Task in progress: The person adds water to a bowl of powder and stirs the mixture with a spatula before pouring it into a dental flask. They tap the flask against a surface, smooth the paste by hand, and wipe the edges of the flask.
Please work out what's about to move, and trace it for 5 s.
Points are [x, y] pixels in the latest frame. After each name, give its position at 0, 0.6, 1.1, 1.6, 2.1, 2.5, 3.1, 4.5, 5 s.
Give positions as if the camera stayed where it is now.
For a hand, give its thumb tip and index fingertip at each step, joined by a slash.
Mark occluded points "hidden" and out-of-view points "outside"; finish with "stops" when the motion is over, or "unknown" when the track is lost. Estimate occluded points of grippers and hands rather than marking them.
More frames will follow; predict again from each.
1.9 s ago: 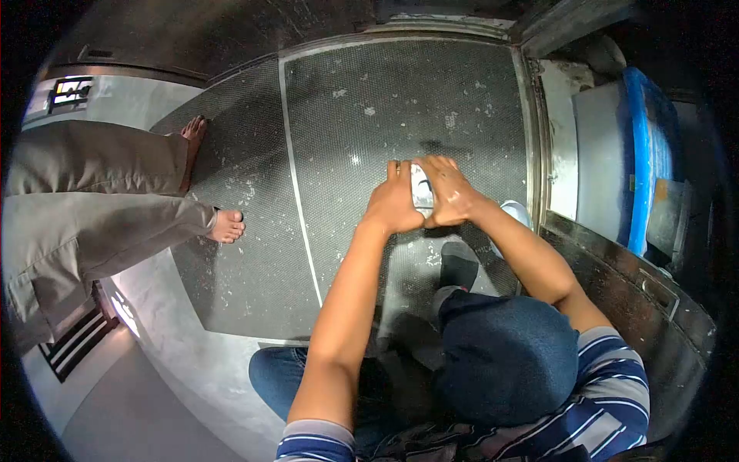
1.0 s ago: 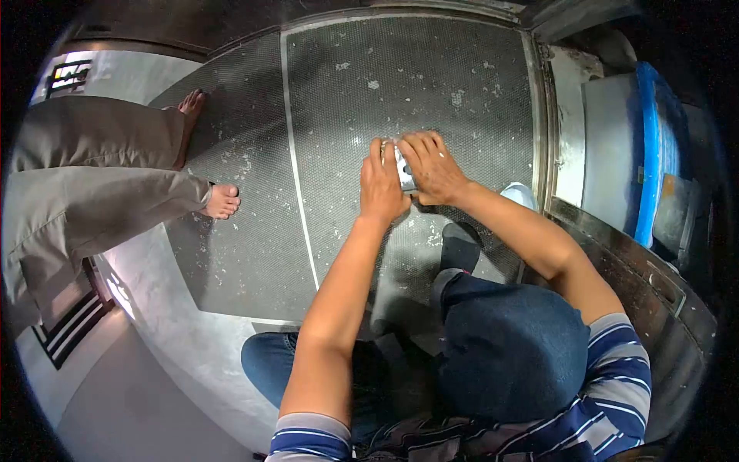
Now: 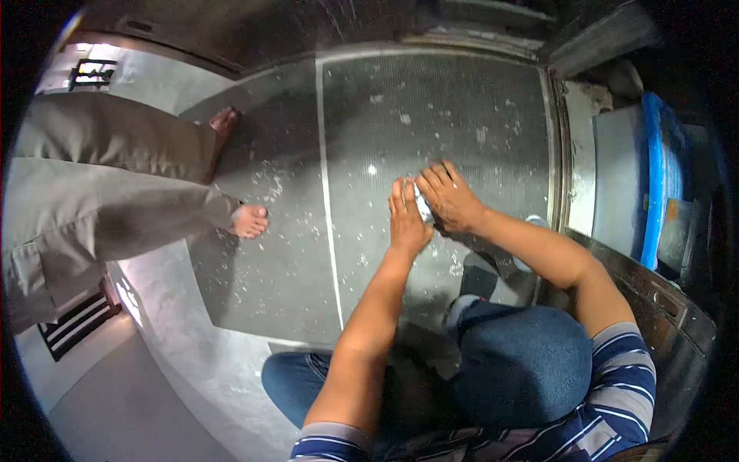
square metal dental flask: [423, 201] [428, 200] [430, 201] [434, 197] [433, 194] [433, 198] [431, 198] [435, 217] [435, 217]
pale green rubber mixing bowl: [532, 236] [532, 236] [532, 236] [532, 236] [532, 236] [532, 236] [532, 236] [478, 247] [468, 247]
left hand: [425, 215]/[410, 180] [425, 217]/[418, 183] [426, 223]/[420, 184] [429, 212]/[421, 177] [431, 208]/[421, 173] [433, 220]/[422, 174] [433, 220]/[421, 177] [454, 250]/[450, 230] [453, 252]/[448, 233]
right hand: [440, 210]/[419, 176] [440, 213]/[424, 182] [445, 219]/[427, 185] [446, 212]/[431, 175] [447, 211]/[430, 170] [448, 223]/[432, 170] [443, 228]/[426, 172] [468, 267]/[499, 229] [461, 262]/[478, 242]

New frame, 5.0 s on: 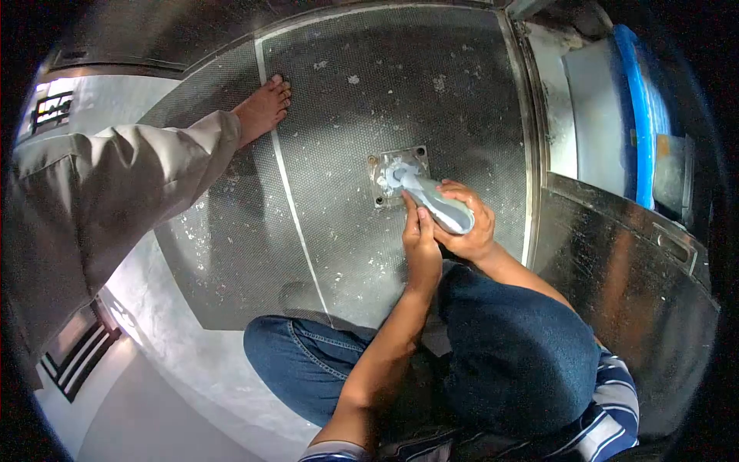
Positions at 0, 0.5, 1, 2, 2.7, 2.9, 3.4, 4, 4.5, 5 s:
pale green rubber mixing bowl: [438, 202] [438, 203] [456, 203] [496, 175] [496, 175] [496, 175] [496, 175] [496, 175] [486, 173] [444, 189]
left hand: [421, 210]/[414, 191] [417, 210]/[415, 191] [442, 219]/[418, 191] [393, 210]/[372, 157] [403, 205]/[379, 152] [403, 202]/[374, 150] [400, 199]/[377, 151] [403, 201]/[380, 146] [465, 182]/[465, 170] [418, 202]/[423, 185]
right hand: [432, 221]/[447, 195] [433, 219]/[448, 193] [484, 224]/[481, 176] [411, 203]/[395, 146] [409, 209]/[394, 156] [407, 207]/[392, 152] [408, 197]/[392, 148] [428, 199]/[428, 135] [486, 205]/[516, 162] [430, 205]/[450, 173]

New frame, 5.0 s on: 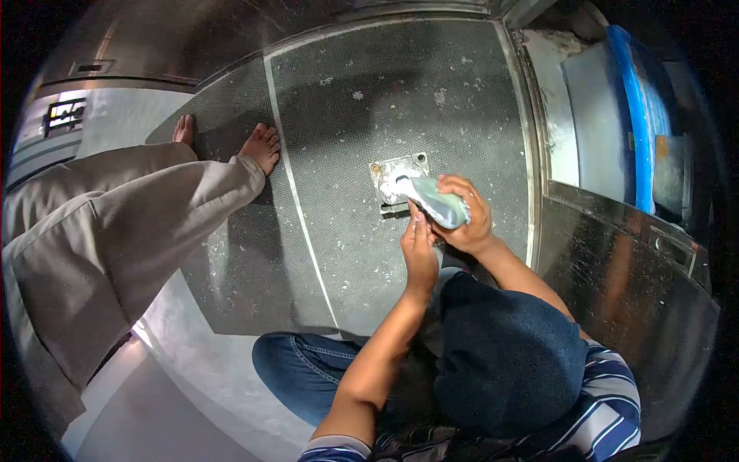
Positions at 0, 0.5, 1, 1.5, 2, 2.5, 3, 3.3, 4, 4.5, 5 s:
pale green rubber mixing bowl: [439, 201] [435, 198] [439, 200] [502, 199] [478, 189] stops
left hand: [417, 214]/[423, 197] [416, 215]/[416, 197] [415, 211]/[423, 201] [485, 210]/[473, 181] [408, 217]/[387, 194] [401, 211]/[385, 158] [403, 210]/[387, 159] [402, 222]/[381, 173] [401, 215]/[380, 166] [404, 221]/[381, 168] [465, 217]/[454, 198]
right hand: [428, 216]/[445, 185] [422, 213]/[438, 186] [435, 226]/[453, 186] [507, 198]/[515, 177] [420, 201]/[414, 147] [411, 207]/[394, 155] [412, 210]/[395, 158] [406, 214]/[389, 162] [408, 214]/[389, 164] [422, 216]/[403, 158] [488, 206]/[487, 162]

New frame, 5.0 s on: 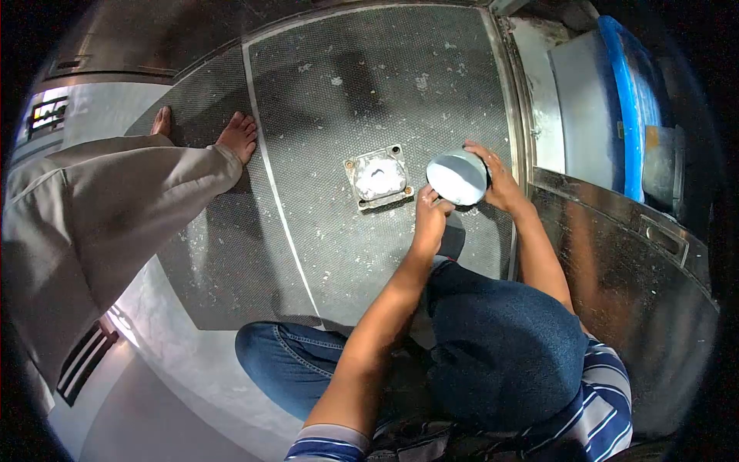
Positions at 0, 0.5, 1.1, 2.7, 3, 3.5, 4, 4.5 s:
pale green rubber mixing bowl: [457, 178] [429, 185] [379, 193] [486, 164] [482, 174] [474, 173] stops
left hand: [447, 203]/[436, 184] [396, 218]/[405, 204] [378, 228]/[385, 217] [476, 202]/[461, 181] [455, 216]/[455, 205] [373, 212]/[347, 155] [373, 202]/[355, 153] [371, 206]/[347, 160]
right hand: [472, 192]/[470, 147] [429, 197]/[430, 158] [396, 197]/[376, 166] [510, 153]/[500, 140] [487, 156]/[492, 140] [391, 201]/[368, 146] [384, 196]/[366, 150] [379, 206]/[357, 156]

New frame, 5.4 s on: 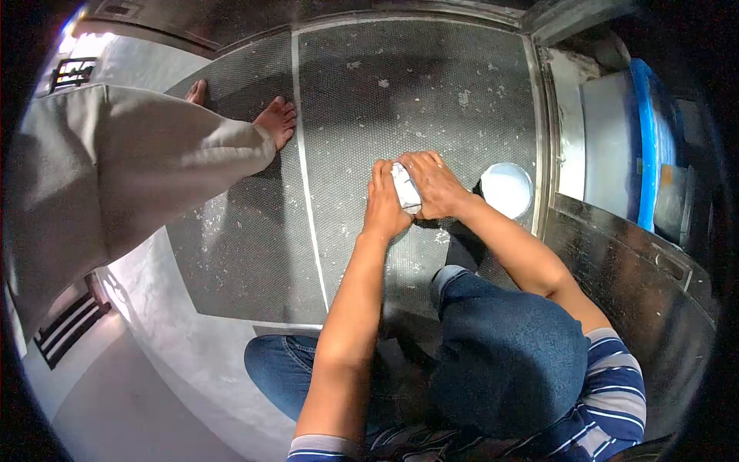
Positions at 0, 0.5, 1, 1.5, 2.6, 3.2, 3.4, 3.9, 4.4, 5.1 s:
square metal dental flask: [405, 188] [406, 187] [406, 187] [406, 187] [406, 187] [406, 187] [406, 187] [403, 188] [397, 181] [388, 170]
pale green rubber mixing bowl: [506, 191] [506, 191] [472, 191] [414, 204] [437, 187] [503, 189] [507, 184] [491, 183] stops
left hand: [409, 208]/[390, 161] [463, 205]/[444, 164] [428, 206]/[445, 196] [405, 239]/[414, 226] [419, 215]/[428, 200] [489, 208]/[472, 182] [466, 213]/[455, 199] [404, 213]/[386, 158] [396, 201]/[376, 156] [392, 191]/[368, 148]
right hand: [414, 207]/[402, 158] [529, 219]/[545, 169] [474, 220]/[490, 165] [437, 205]/[406, 180] [451, 214]/[458, 160] [518, 180]/[523, 167] [506, 184]/[510, 157] [420, 207]/[401, 160] [407, 196]/[387, 153] [406, 184]/[378, 141]

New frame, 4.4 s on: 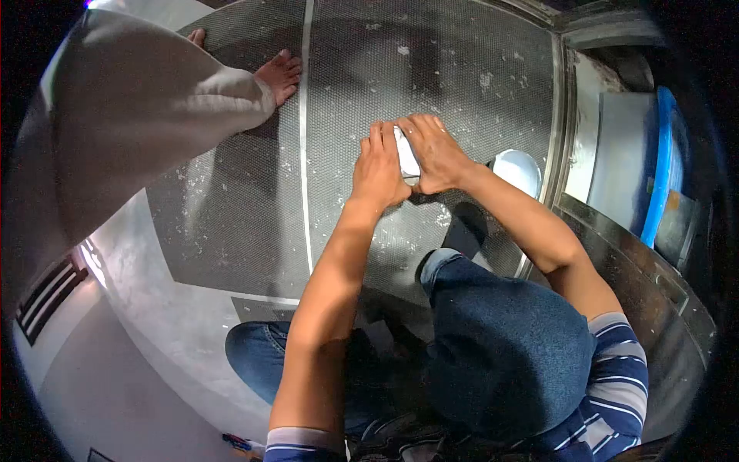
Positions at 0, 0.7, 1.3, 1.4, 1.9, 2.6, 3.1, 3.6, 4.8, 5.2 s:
square metal dental flask: [405, 155] [398, 141] [397, 133] [396, 133] [399, 132] [398, 131] [398, 130] [455, 88] [466, 88] [464, 88]
left hand: [403, 175]/[388, 125] [400, 164]/[380, 114] [400, 152]/[375, 104] [403, 149]/[375, 102] [402, 177]/[367, 125] [410, 174]/[393, 118] [403, 153]/[380, 96] [452, 112]/[437, 58] [460, 99]/[451, 76] [463, 120]/[449, 67]
right hand: [417, 172]/[403, 122] [417, 158]/[393, 108] [416, 151]/[390, 102] [415, 149]/[390, 99] [420, 183]/[424, 111] [436, 158]/[427, 98] [414, 151]/[392, 96] [458, 113]/[447, 55] [465, 123]/[447, 67] [465, 120]/[451, 61]

